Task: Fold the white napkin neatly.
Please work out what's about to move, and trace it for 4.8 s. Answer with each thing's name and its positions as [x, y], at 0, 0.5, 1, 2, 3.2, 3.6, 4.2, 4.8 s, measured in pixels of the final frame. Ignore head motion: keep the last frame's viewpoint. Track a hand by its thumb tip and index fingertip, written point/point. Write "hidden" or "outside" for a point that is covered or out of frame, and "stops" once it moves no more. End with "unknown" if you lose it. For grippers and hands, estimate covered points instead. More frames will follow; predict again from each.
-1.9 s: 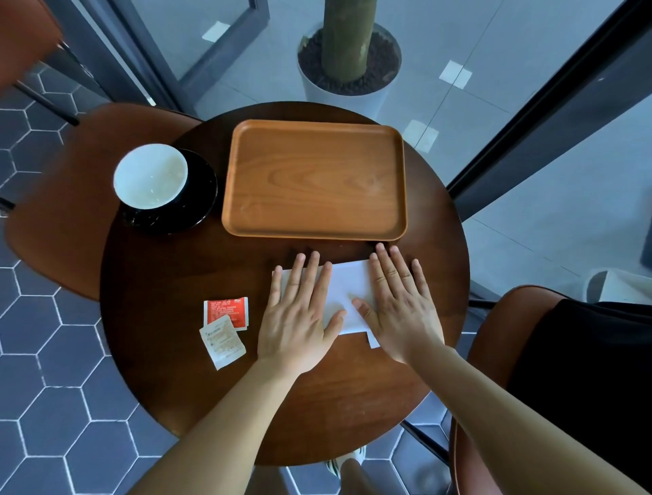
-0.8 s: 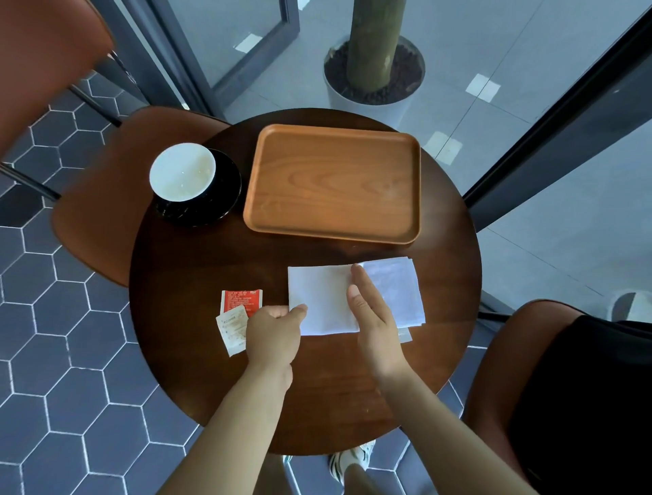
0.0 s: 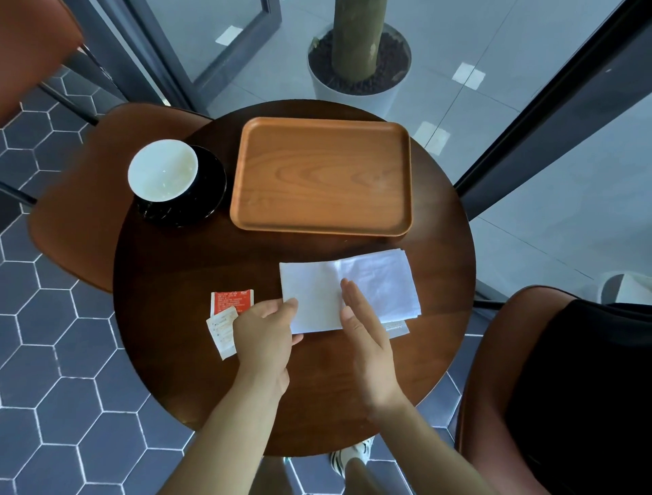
white napkin: [344, 291] [350, 290] [373, 277] [398, 284] [386, 286] [383, 288] [395, 292] [356, 241]
left hand: [291, 293]/[288, 295] [310, 294]/[307, 284] [402, 309]/[401, 292] [404, 293]/[393, 255] [377, 294]/[354, 256] [367, 281]/[361, 278] [381, 270]/[386, 257] [342, 274]/[325, 238]
right hand: [342, 309]/[343, 280] [363, 290]/[356, 280] [390, 264]/[400, 281] [426, 279]/[422, 254] [417, 291]/[417, 261] [419, 295]/[411, 268] [417, 280]/[414, 275] [382, 248]/[382, 247]

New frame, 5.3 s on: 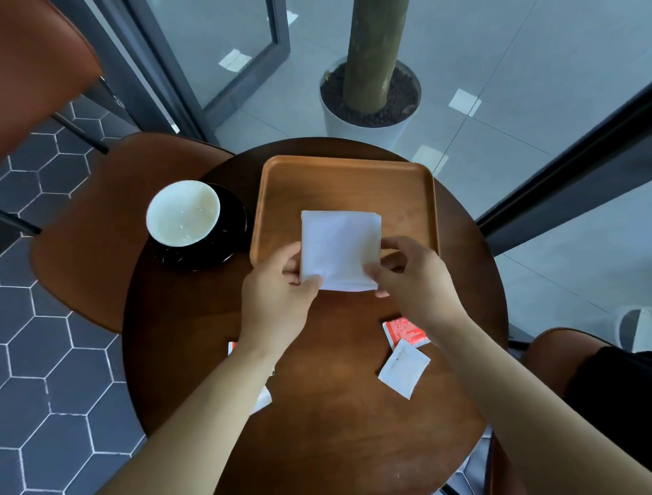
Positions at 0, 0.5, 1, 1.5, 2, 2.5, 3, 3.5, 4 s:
white napkin: [341, 250] [317, 225] [316, 218] [302, 196] [298, 185] stops
left hand: [317, 277]/[309, 241] [295, 246]/[284, 210] [297, 251]/[299, 244] [288, 229]/[290, 221] [284, 209]/[287, 200] [284, 209]/[289, 198] [287, 206]/[286, 205] [285, 207]/[287, 203] [283, 221]/[287, 201]
right hand: [371, 262]/[374, 245] [338, 237]/[349, 210] [334, 247]/[333, 247] [322, 225]/[318, 225] [314, 213]/[314, 215] [314, 210]/[314, 212] [317, 211]/[312, 209] [314, 208]/[311, 208] [326, 219]/[321, 200]

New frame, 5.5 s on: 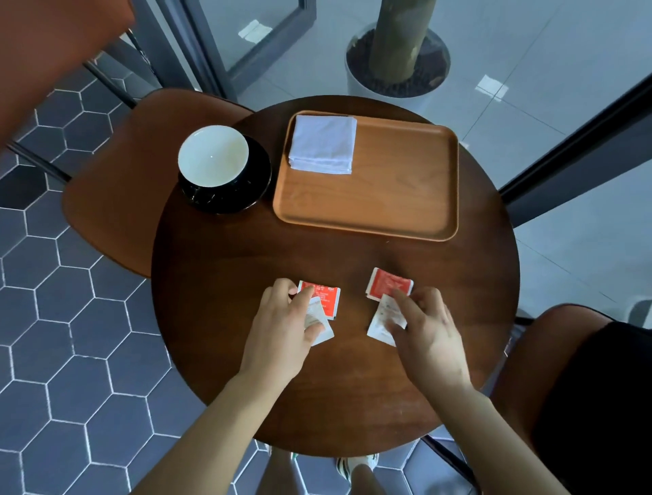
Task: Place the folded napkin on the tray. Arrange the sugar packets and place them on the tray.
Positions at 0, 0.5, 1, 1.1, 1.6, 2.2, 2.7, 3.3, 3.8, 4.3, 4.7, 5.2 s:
white and brown sugar packet: [317, 322] [325, 325] [294, 322] [297, 335] [295, 341] [295, 338] [295, 340] [296, 344] hidden hidden hidden hidden
white and brown sugar packet: [386, 320] [365, 328] [361, 319] [348, 329] [333, 342] [327, 343] [296, 339] [294, 342] [323, 292] [309, 193] [305, 199] [300, 200]
red sugar packet: [389, 285] [367, 295] stops
left hand: [321, 324]/[309, 288] [325, 333]/[315, 301] [287, 329]/[285, 317] [287, 349]/[293, 333] [299, 363]/[285, 331] [288, 345]/[274, 318] [274, 340]/[267, 312] [277, 338]/[268, 314] [264, 274]/[256, 253] [280, 255]/[265, 218] [280, 253]/[269, 225] [281, 254]/[270, 226]
right hand: [396, 332]/[396, 297] [372, 335]/[377, 306] [367, 326]/[370, 318] [354, 335]/[355, 332] [340, 360]/[345, 329] [335, 348]/[339, 329] [307, 335]/[308, 321] [294, 344]/[306, 321] [330, 295]/[341, 271] [311, 189]/[326, 170] [313, 194]/[322, 178] [309, 196]/[319, 184]

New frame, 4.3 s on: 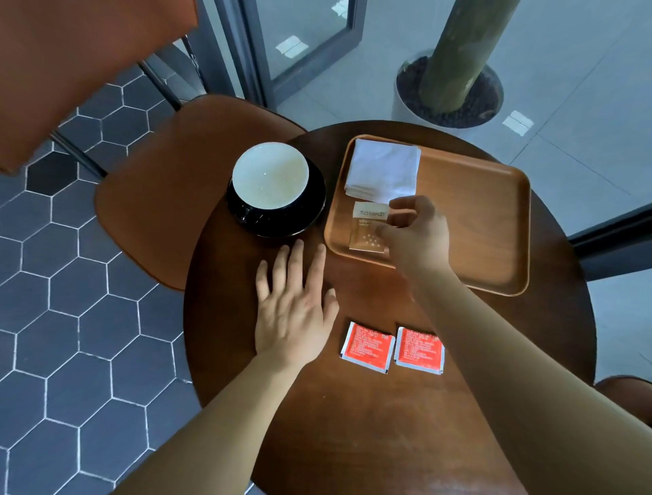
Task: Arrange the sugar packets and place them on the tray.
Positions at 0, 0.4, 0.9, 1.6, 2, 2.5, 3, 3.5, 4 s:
white and brown sugar packet: [369, 227] [359, 230] [352, 231] stops
red sugar packet: [368, 347] [368, 347] [368, 347] [368, 347] [368, 347] [371, 347] [376, 342] [371, 361] [370, 357]
red sugar packet: [420, 350] [420, 350] [420, 350] [420, 350] [420, 350] [417, 349] [440, 353] [476, 358] [437, 363]
left hand: [325, 289]/[314, 247] [326, 287]/[315, 253] [327, 288]/[316, 254] [326, 286]/[315, 254] [327, 295]/[317, 265] [373, 352]/[369, 303] [363, 353]/[360, 340] [376, 399]/[357, 348] [370, 383]/[355, 344]
right hand: [371, 222]/[391, 204] [369, 227]/[380, 210] [364, 228]/[375, 216] [380, 227]/[387, 219] [409, 288]/[408, 276] [418, 354]/[424, 323] [442, 358]/[450, 341] [462, 364]/[476, 348] [427, 376]/[450, 349]

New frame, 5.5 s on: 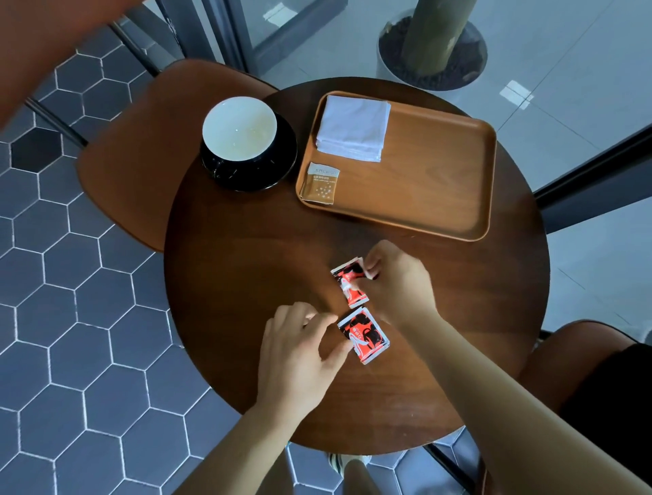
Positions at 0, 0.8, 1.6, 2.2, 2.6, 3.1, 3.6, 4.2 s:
red sugar packet: [352, 282] [360, 330] [362, 332] [366, 310] [370, 218] [365, 193] [360, 193] [359, 195]
left hand: [346, 340]/[329, 320] [340, 338]/[332, 310] [348, 324]/[347, 306] [351, 299]/[350, 276] [313, 233]/[319, 210] [304, 216]/[311, 193] [315, 204]/[324, 181] [320, 213]/[327, 191]
right hand: [359, 280]/[369, 269] [366, 333]/[371, 318] [368, 334]/[369, 308] [379, 305]/[376, 310] [383, 216]/[379, 218] [376, 186]/[378, 191] [372, 183]/[383, 183] [366, 190]/[374, 186]

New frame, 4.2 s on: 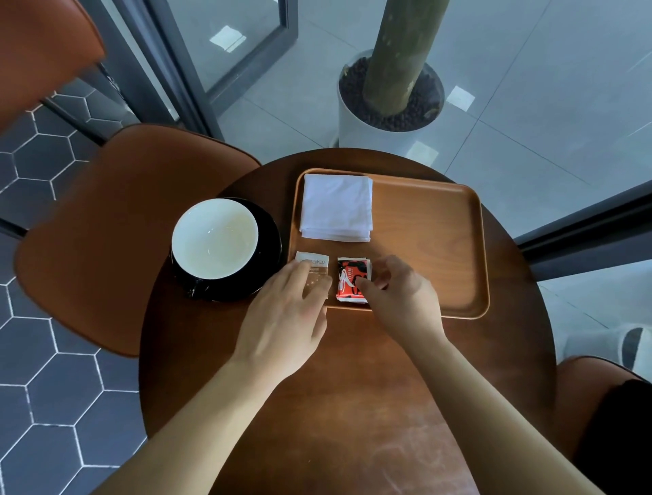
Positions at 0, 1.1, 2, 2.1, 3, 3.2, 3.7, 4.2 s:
red sugar packet: [354, 281] [346, 277] stops
left hand: [315, 309]/[319, 281] [308, 320]/[310, 287] [311, 277]/[317, 239] [314, 273]/[318, 242] [304, 295]/[309, 271] [305, 296]/[308, 275] [298, 302]/[307, 279] [307, 307]/[307, 283]
right hand: [361, 276]/[368, 269] [360, 279]/[367, 267] [341, 274]/[340, 245] [342, 272]/[337, 248] [342, 291]/[349, 256] [343, 289]/[348, 255] [342, 285]/[354, 249] [344, 286]/[352, 254]

